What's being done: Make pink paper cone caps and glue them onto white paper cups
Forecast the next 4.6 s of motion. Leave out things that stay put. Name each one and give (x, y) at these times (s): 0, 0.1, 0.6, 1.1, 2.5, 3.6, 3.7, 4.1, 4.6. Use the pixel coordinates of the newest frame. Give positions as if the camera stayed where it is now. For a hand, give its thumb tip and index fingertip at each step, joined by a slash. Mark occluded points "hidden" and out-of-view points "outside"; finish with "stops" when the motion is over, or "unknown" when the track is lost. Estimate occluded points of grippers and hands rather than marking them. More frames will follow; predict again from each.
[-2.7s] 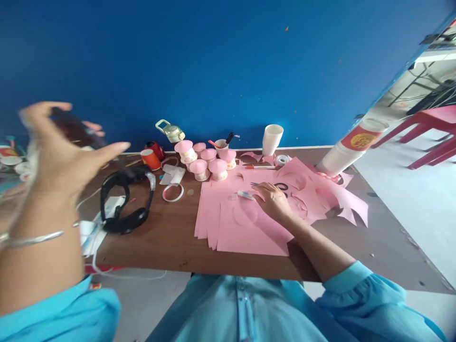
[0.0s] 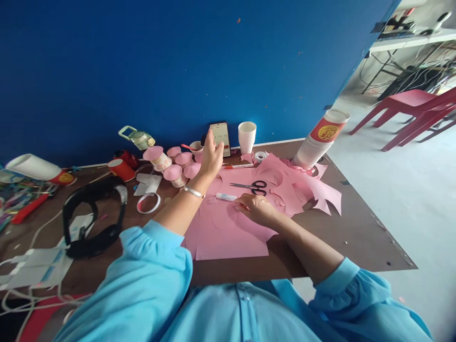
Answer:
white glue stick: (227, 198) (227, 198) (227, 198) (226, 198) (221, 198) (232, 201) (231, 203) (226, 210) (230, 205)
left hand: (220, 143)/(212, 128) (213, 157)/(209, 140) (209, 183)/(210, 177) (215, 193)/(213, 186) (217, 204)/(215, 196) (220, 213)/(219, 215) stops
right hand: (240, 206)/(235, 205) (241, 204)/(236, 203) (232, 172)/(228, 159) (229, 195)/(229, 188) (222, 197)/(226, 203) (224, 200)/(230, 201) (222, 204)/(227, 204) (218, 213)/(221, 211) (223, 208)/(228, 207)

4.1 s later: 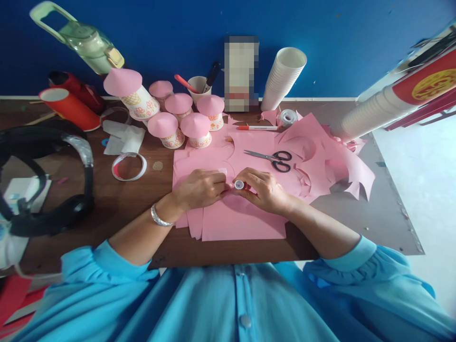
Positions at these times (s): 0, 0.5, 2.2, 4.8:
white glue stick: (239, 185) (245, 180) (244, 182) (274, 156)
right hand: (234, 191)/(235, 188) (240, 185)/(244, 182) (239, 184)/(242, 182) (274, 153)/(275, 151)

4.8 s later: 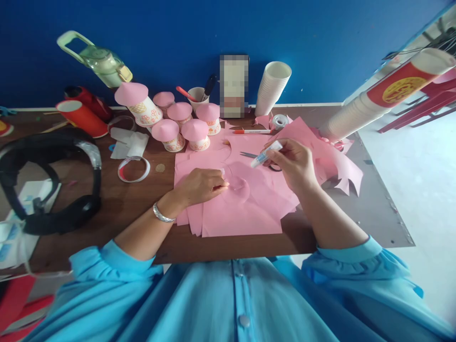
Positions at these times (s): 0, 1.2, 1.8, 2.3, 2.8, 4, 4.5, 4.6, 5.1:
white glue stick: (266, 154) (299, 190) (311, 180) (313, 175) (310, 168) (282, 175) (265, 172) (263, 172) (287, 145)
small glue stick cap: hidden (238, 167) (235, 161) (233, 161) (234, 160) (217, 159) (222, 164) (223, 164) hidden
right hand: (265, 151)/(267, 150) (262, 167)/(252, 173) (265, 167)/(250, 163) (265, 165)/(258, 166) (266, 167)/(260, 162) (255, 171)/(253, 167) (251, 171)/(251, 167) (248, 173)/(248, 170) (279, 148)/(276, 144)

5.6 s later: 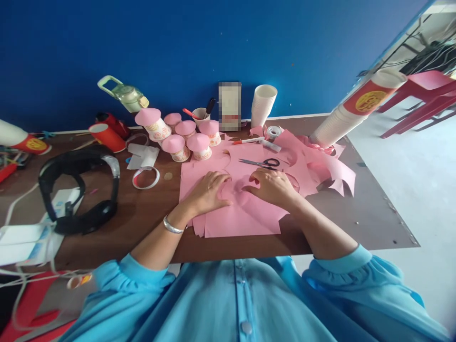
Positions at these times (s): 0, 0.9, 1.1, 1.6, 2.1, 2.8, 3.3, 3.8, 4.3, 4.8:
pink paper circle / cone cap: (236, 193) (238, 190) (237, 191) (235, 181) (227, 184) (232, 187) (234, 187) (233, 188) stops
left hand: (229, 202)/(231, 182) (235, 199)/(229, 186) (233, 200)/(228, 190) (234, 187)/(229, 180) (225, 176)/(221, 183) (231, 183)/(224, 190) (233, 185)/(227, 190) (233, 184)/(227, 192) (233, 187)/(228, 193) (236, 188)/(231, 194)
right hand: (246, 186)/(251, 182) (243, 198)/(248, 189) (243, 197)/(248, 189) (242, 185)/(250, 185) (236, 190)/(241, 188) (236, 184)/(244, 188) (237, 186)/(242, 182) (234, 189)/(237, 180) stops

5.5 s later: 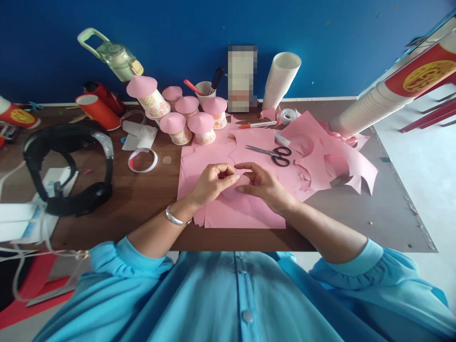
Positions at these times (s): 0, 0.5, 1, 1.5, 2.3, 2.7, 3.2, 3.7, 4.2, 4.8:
left hand: (241, 176)/(234, 183) (240, 176)/(232, 184) (240, 173)/(227, 184) (241, 172)/(232, 184) (238, 173)/(231, 179) (239, 175)/(228, 182) (234, 171)/(226, 176) (236, 172)/(227, 178) (231, 167)/(224, 175) (228, 165)/(219, 173)
right hand: (233, 189)/(235, 168) (234, 184)/(234, 167) (234, 186)/(235, 165) (236, 183)/(240, 158) (242, 175)/(246, 181) (240, 179)/(248, 189) (243, 177)/(246, 185) (239, 187)/(238, 187) (240, 186)/(241, 182) (255, 162)/(245, 180)

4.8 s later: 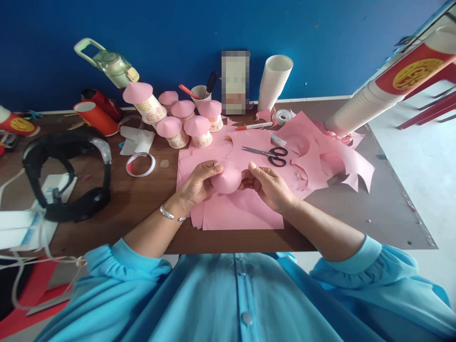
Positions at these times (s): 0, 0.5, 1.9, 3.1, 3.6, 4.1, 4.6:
pink paper circle / cone cap: (227, 177) (229, 177) (237, 179) (232, 174) (233, 174) (236, 172) (238, 175)
left hand: (224, 166)/(216, 175) (224, 167)/(219, 175) (232, 177)/(222, 181) (227, 169)/(224, 172) (226, 168)/(223, 171) (227, 170)/(221, 172) (229, 174)/(223, 176)
right hand: (250, 163)/(241, 181) (241, 173)/(242, 184) (236, 187)/(236, 186) (241, 176)/(242, 182) (244, 171)/(245, 179) (243, 174)/(244, 181) (241, 179)/(240, 180)

